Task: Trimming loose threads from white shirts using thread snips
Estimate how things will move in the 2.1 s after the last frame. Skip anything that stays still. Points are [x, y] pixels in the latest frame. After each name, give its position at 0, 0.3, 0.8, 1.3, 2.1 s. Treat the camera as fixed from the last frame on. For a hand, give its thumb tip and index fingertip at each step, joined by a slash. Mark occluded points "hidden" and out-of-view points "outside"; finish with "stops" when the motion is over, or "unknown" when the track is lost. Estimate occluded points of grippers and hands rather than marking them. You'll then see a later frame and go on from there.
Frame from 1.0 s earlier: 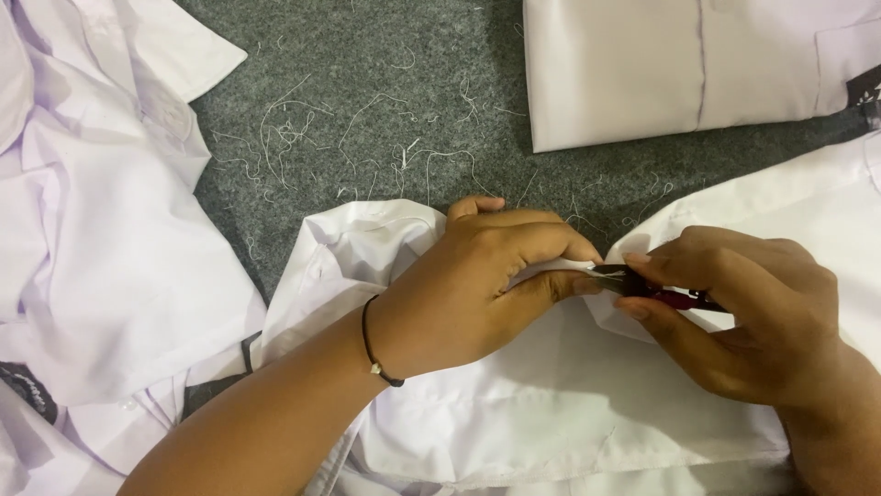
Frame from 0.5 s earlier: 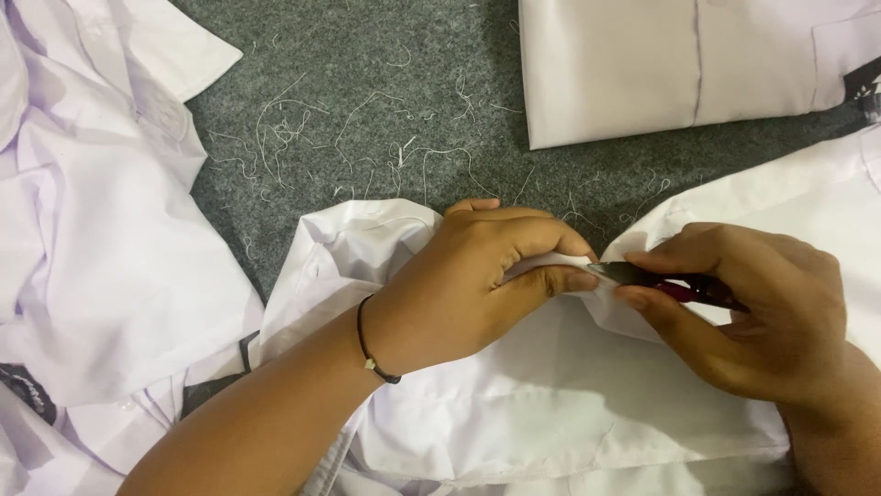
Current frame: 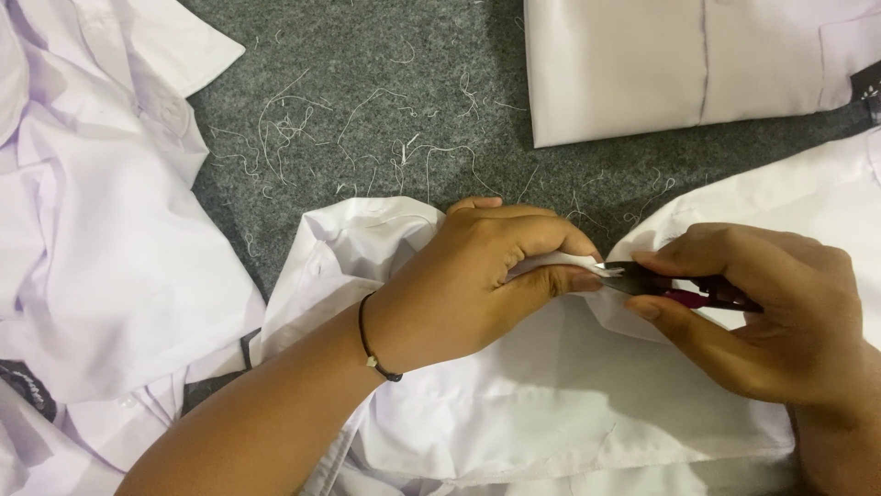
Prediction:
black and red thread snips: [666, 285] [664, 287] [683, 278] [670, 284] [664, 285]
left hand: [597, 285]/[593, 278] [591, 286]/[587, 280] [595, 276]/[593, 264] [584, 265]/[599, 259] [588, 265]/[601, 259]

